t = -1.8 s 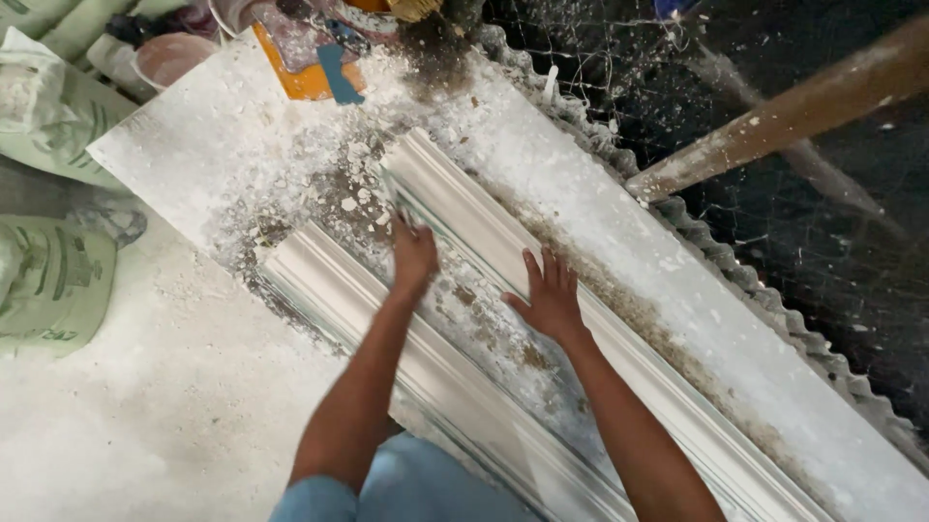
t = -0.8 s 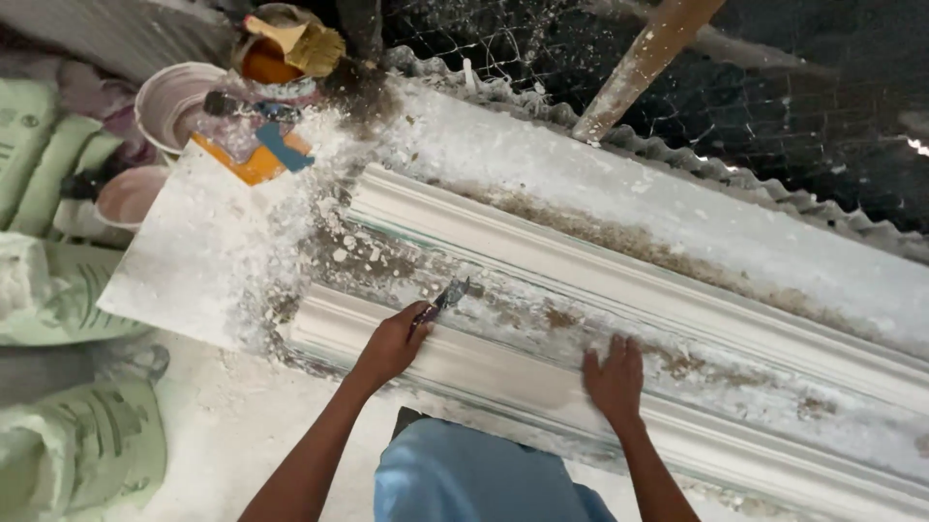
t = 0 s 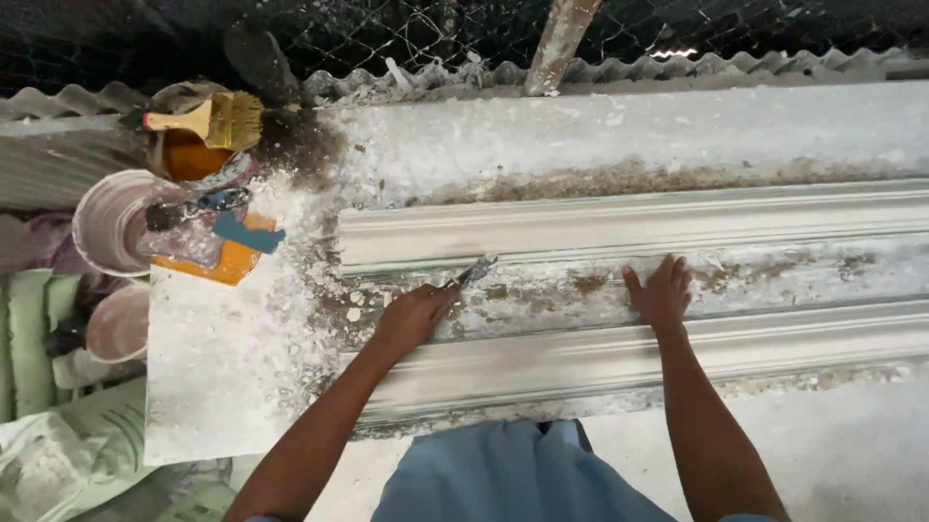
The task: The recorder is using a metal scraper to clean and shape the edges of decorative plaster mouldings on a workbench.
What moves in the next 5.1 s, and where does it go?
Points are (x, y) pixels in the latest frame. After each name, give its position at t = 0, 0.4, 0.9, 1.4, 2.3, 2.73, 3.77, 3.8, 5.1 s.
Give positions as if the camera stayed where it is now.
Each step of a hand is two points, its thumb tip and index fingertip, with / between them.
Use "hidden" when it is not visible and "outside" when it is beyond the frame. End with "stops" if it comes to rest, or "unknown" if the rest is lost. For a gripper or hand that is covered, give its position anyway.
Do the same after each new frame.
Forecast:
metal scraper with purple handle: (463, 278) (426, 278) (489, 268) (541, 259) (611, 253) (544, 266) (740, 263) (743, 265) (832, 260)
left hand: (443, 309)/(455, 297) (407, 305)/(418, 297) (474, 303)/(487, 290) (526, 285)/(534, 278) (593, 279)/(593, 274) (539, 290)/(541, 282) (728, 283)/(729, 278) (742, 282)/(743, 276) (831, 276)/(830, 246)
right hand: (627, 266)/(672, 257) (623, 277)/(670, 257) (623, 278)/(669, 253) (620, 278)/(681, 260) (719, 279)/(770, 260) (758, 278)/(812, 259) (755, 285)/(807, 263) (755, 285)/(806, 263) (917, 276)/outside

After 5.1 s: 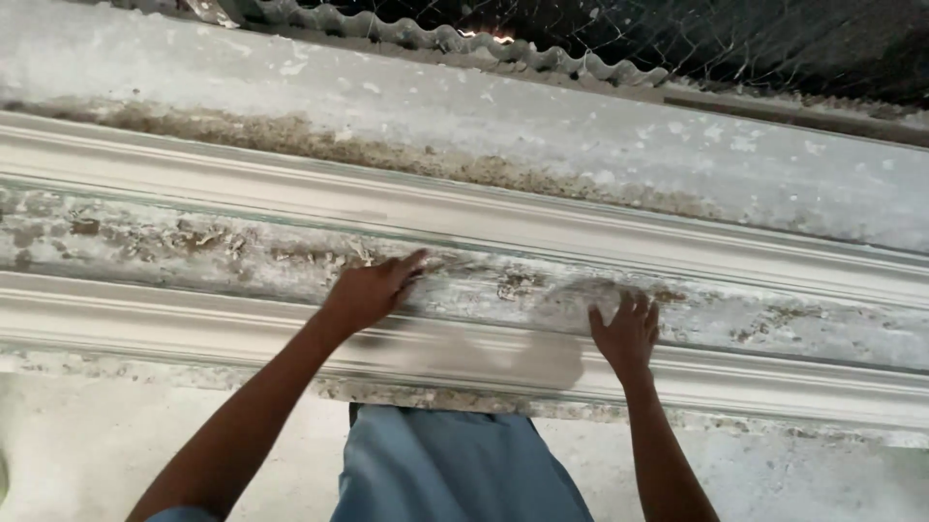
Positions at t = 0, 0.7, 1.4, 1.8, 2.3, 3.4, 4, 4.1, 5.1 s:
metal scraper with purple handle: (417, 268) (437, 266) (502, 274) (644, 297) (504, 299) (687, 307) (701, 296) (757, 298) (864, 322)
left hand: (407, 285)/(420, 253) (413, 283)/(427, 264) (480, 291)/(482, 273) (637, 319)/(641, 298) (491, 320)/(491, 300) (681, 319)/(681, 301) (686, 311)/(690, 292) (735, 316)/(738, 297) (867, 335)/(844, 318)
right hand: (593, 313)/(625, 295) (610, 312)/(653, 301) (611, 318)/(658, 297) (627, 327)/(661, 302) (608, 370)/(611, 357) (802, 349)/(817, 334) (803, 344)/(801, 336) (800, 353)/(797, 329) outside

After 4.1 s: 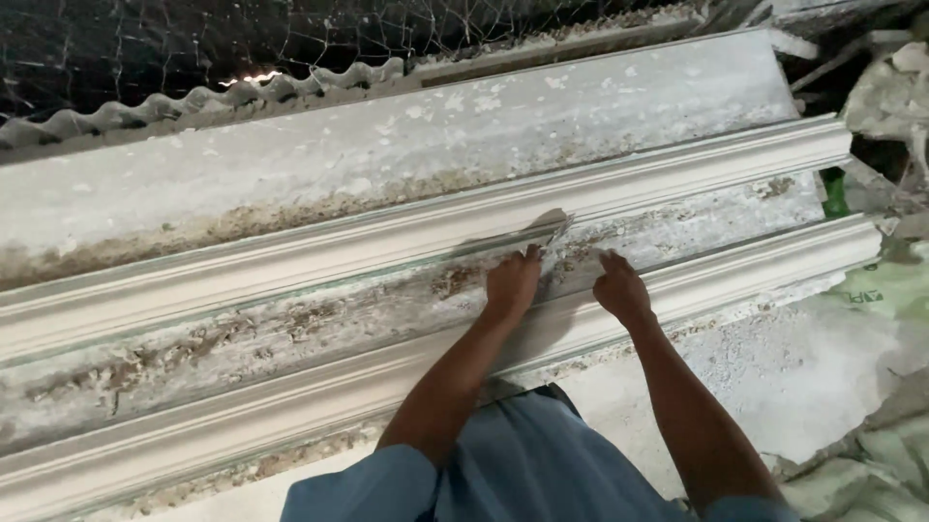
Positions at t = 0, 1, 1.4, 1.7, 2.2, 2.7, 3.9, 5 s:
metal scraper with purple handle: (546, 244) (639, 233) (596, 231) (692, 223) (609, 242) (727, 217) (738, 213) (793, 210)
left hand: (534, 267)/(531, 249) (641, 244)/(626, 235) (594, 251)/(584, 238) (695, 238)/(687, 226) (605, 264)/(596, 251) (724, 235)/(715, 224) (736, 226)/(728, 217) (789, 229)/(780, 212)
right hand: (609, 278)/(603, 257) (743, 242)/(741, 236) (762, 239)/(770, 223) (761, 243)/(767, 224) (760, 238)/(768, 217) (770, 249)/(769, 228) (881, 239)/(879, 224) (885, 228)/(887, 209)

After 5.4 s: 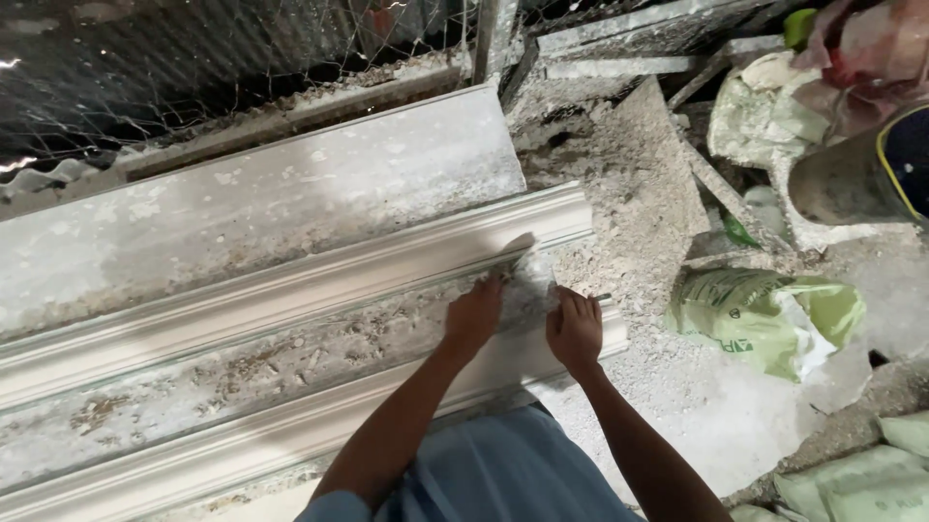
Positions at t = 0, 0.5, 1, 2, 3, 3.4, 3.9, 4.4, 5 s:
metal scraper with purple handle: (502, 277) (487, 283) (534, 271) (571, 256) (495, 152) (446, 179) (274, 445) outside outside
left hand: (494, 298)/(491, 282) (478, 303)/(473, 285) (528, 290)/(519, 280) (561, 278)/(559, 264) (488, 162)/(477, 168) (444, 190)/(435, 196) (296, 467)/(275, 458) outside outside
right hand: (557, 312)/(555, 293) (548, 315)/(551, 298) (542, 317)/(550, 304) (545, 323)/(555, 304) (548, 321)/(552, 304) (550, 314)/(551, 298) (529, 298)/(525, 285) (139, 519)/(112, 514) outside

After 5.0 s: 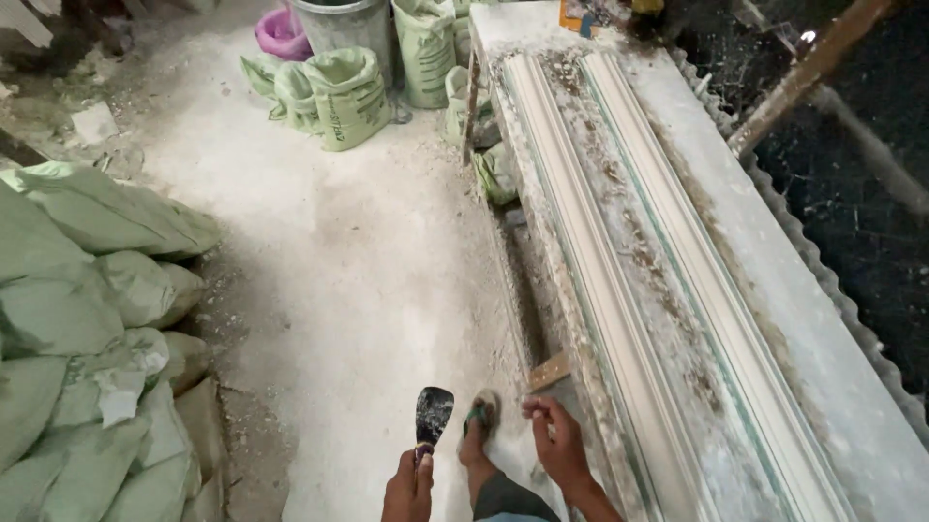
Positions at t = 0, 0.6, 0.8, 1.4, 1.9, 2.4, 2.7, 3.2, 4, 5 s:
metal scraper with purple handle: (427, 436) (458, 228) (466, 188) (452, 74) (470, 66) (526, 73) (549, 56) (575, 54) (647, 53) (648, 39)
left hand: (424, 461)/(428, 455) (462, 239)/(464, 246) (470, 199)/(467, 203) (456, 82)/(451, 83) (475, 69)/(471, 77) (525, 75)/(528, 87) (548, 58)/(548, 70) (578, 53)/(577, 67) (635, 48)/(647, 38) (634, 45)/(634, 47)
right hand: (537, 416)/(528, 404) (556, 210)/(548, 209) (546, 175)/(538, 174) (517, 97)/(511, 97) (537, 85)/(535, 92) (576, 111)/(572, 116) (585, 113)/(582, 114) (574, 63)/(585, 62) (647, 58)/(652, 62) (652, 40)/(651, 46)

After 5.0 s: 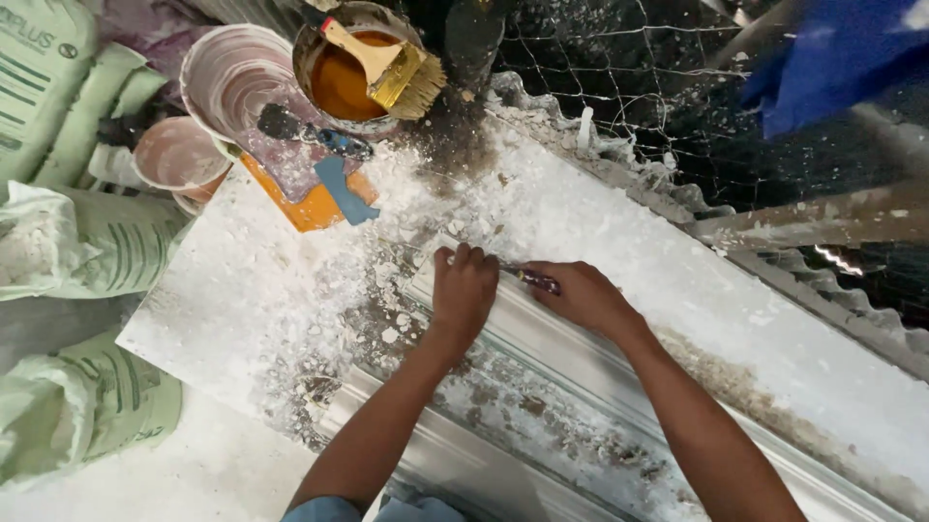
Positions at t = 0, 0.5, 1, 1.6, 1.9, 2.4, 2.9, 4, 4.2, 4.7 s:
metal scraper with purple handle: (511, 270) (485, 278) (498, 232) (545, 266) (510, 242) (533, 255) (551, 268) (607, 202) (600, 204) (602, 187)
left hand: (487, 271)/(488, 270) (494, 292)/(490, 275) (480, 235)/(492, 220) (538, 269)/(545, 265) (495, 245)/(513, 247) (521, 254)/(538, 258) (538, 268)/(552, 272) (616, 198)/(610, 201) (606, 202)/(598, 212) (609, 213)/(615, 187)
right hand: (534, 295)/(523, 270) (490, 334)/(500, 299) (667, 440)/(722, 424) (694, 389)/(701, 373) (682, 391)/(687, 381) (682, 393)/(689, 385) (676, 391)/(688, 379) (685, 387)/(693, 378) (686, 387)/(692, 377) (693, 395)/(702, 387)

